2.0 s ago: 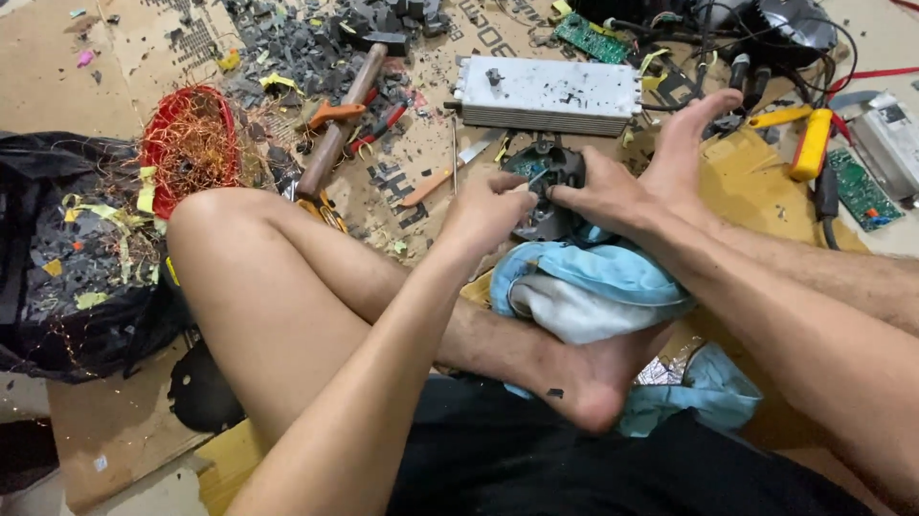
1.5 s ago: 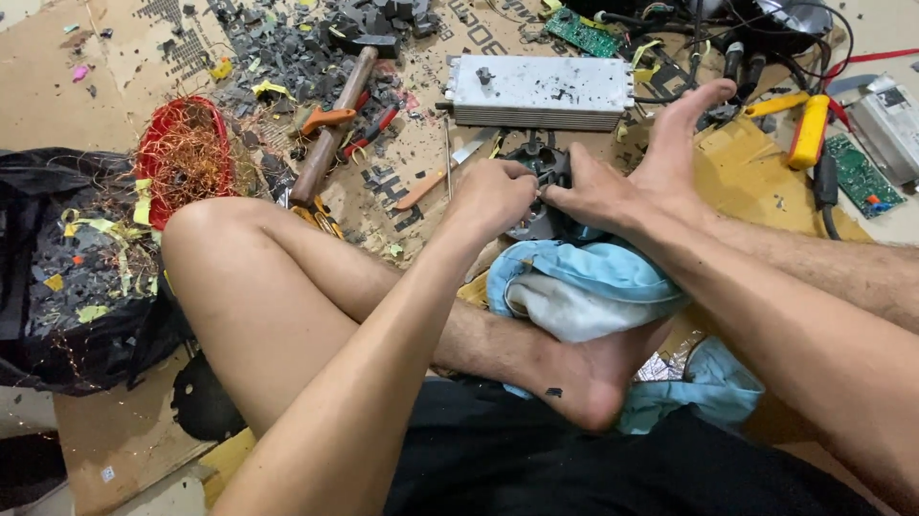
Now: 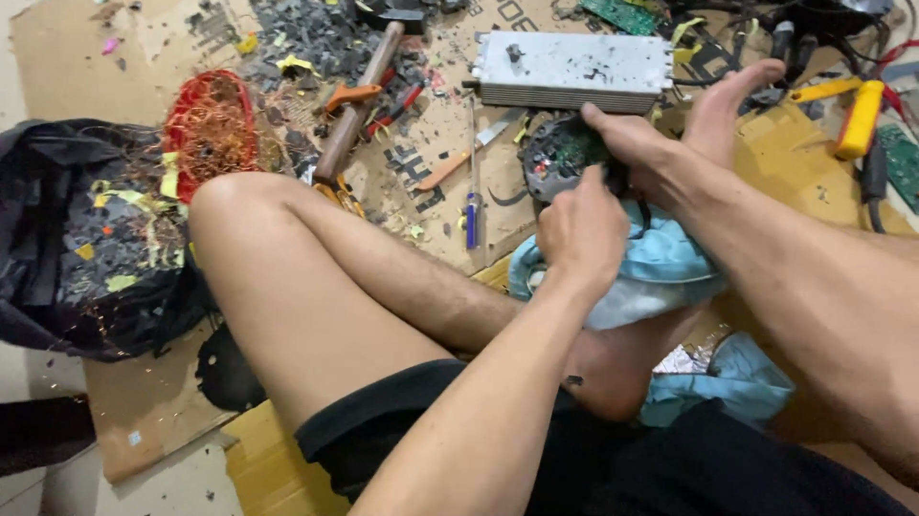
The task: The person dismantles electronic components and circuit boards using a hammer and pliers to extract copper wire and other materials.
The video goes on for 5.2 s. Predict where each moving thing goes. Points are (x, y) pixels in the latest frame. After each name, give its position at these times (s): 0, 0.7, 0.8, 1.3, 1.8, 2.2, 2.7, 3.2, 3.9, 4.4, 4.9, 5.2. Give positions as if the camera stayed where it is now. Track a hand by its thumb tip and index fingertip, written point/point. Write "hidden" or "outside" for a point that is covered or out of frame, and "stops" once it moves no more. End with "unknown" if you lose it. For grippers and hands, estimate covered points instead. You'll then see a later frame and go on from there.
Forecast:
small metal prying tool: hidden hidden hidden hidden hidden hidden (602, 194) (583, 187) (558, 178) hidden hidden hidden
left hand: (602, 194)/(602, 192) (568, 192)/(575, 204) (566, 198)/(573, 204) (581, 201)/(574, 212) (601, 201)/(606, 215) (599, 191)/(604, 195) (601, 200)/(606, 201) (609, 197)/(601, 218) (593, 216)/(601, 229) (568, 190)/(563, 189) (551, 186)/(551, 179) (547, 193)/(554, 186)
right hand: (580, 103)/(591, 128) (582, 110)/(607, 110) (591, 102)/(594, 121) (593, 92)/(601, 114) (589, 93)/(600, 121) (595, 93)/(596, 120) (587, 97)/(606, 125) (603, 101)/(599, 142) (612, 110)/(617, 144) (586, 115)/(596, 136) (602, 130)/(615, 103) (572, 195)/(581, 159)

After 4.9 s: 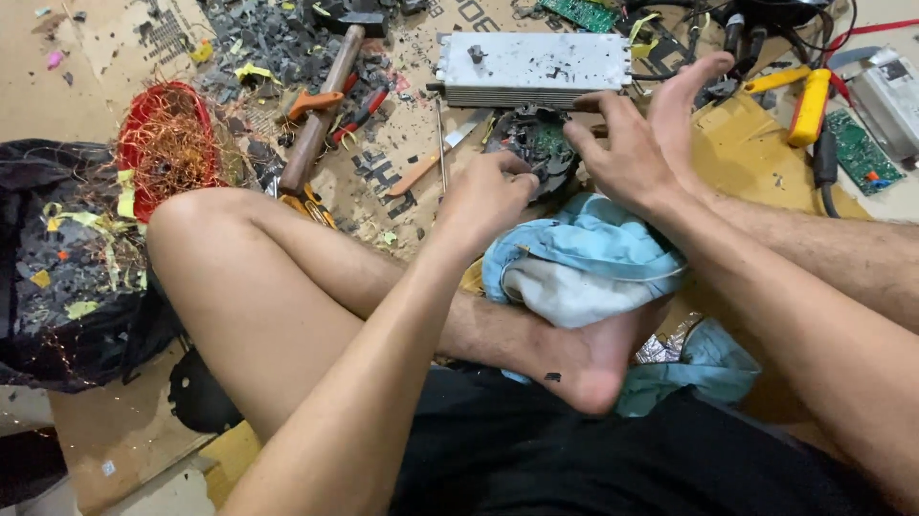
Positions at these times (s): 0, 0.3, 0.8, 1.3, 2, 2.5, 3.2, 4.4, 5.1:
left hand: (525, 185)/(526, 178) (522, 191)/(529, 184) (519, 196)/(524, 184) (526, 206)/(528, 198) (524, 190)/(530, 193) (542, 188)/(539, 197) (542, 203)/(546, 198) (535, 206)/(537, 206) (565, 140)/(556, 145)
right hand: (572, 128)/(584, 102) (547, 193)/(555, 158) (558, 163)/(559, 151) (626, 65)/(642, 81) (550, 128)/(559, 121) (554, 114)/(558, 136) (558, 109)/(563, 120) (559, 112)/(566, 140) (562, 129)/(563, 134)

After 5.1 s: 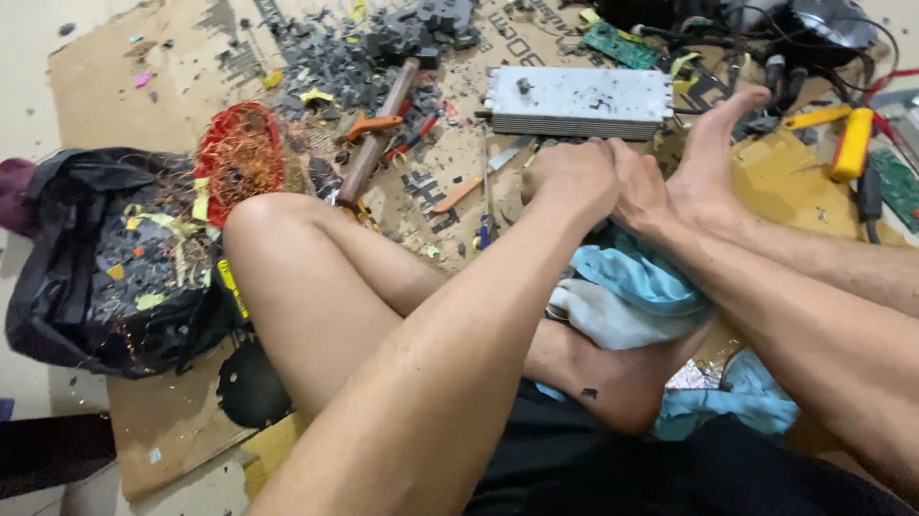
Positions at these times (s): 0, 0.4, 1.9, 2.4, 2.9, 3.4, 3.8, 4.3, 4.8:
left hand: (595, 164)/(586, 168) (558, 235)/(559, 230) (556, 210)/(556, 218) (547, 210)/(544, 215) (555, 219)/(560, 226) (553, 201)/(552, 198) (574, 200)/(571, 210) (549, 208)/(548, 211) (554, 199)/(557, 198)
right hand: (591, 153)/(592, 158) (593, 132)/(597, 160) (592, 135)/(595, 168) (595, 140)/(600, 166) (593, 142)/(600, 169) (591, 134)/(596, 162) (589, 140)/(594, 165) (591, 132)/(592, 161) (592, 133)/(592, 157)

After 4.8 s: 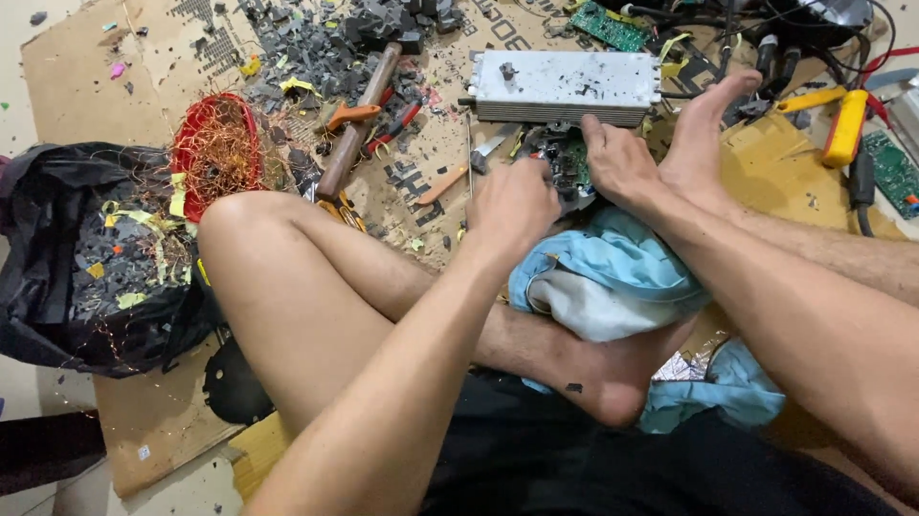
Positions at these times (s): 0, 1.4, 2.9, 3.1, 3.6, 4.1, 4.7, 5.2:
round black potted circuit board with cable: (561, 165) (566, 193) (565, 180) (568, 185) (563, 179) (559, 170) stops
left hand: (546, 190)/(550, 188) (545, 177)/(536, 174) (557, 198)/(559, 192) (554, 203)/(561, 196) (551, 193)/(551, 190) (552, 204)/(548, 206) (556, 200)/(555, 199) (554, 200)/(558, 200)
right hand: (587, 119)/(588, 144) (580, 137)/(579, 181) (584, 124)/(583, 161) (581, 131)/(582, 166) (580, 127)/(577, 171) (581, 131)/(581, 168) stops

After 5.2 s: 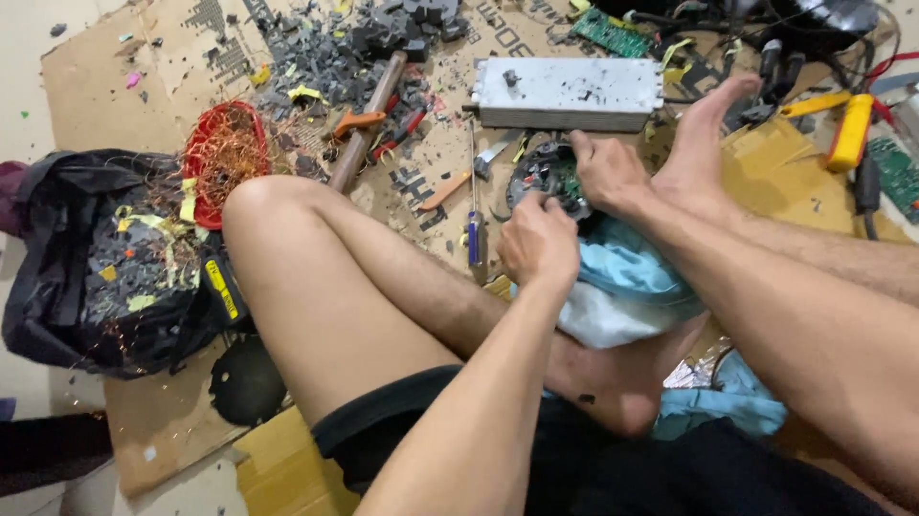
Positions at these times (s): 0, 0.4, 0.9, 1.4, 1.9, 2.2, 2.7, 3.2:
left hand: (551, 205)/(556, 205) (544, 202)/(548, 201) (529, 209)/(537, 210) (590, 176)/(588, 139) (530, 207)/(540, 206) (526, 190)/(528, 200) (524, 187)/(525, 195) (541, 202)/(546, 205)

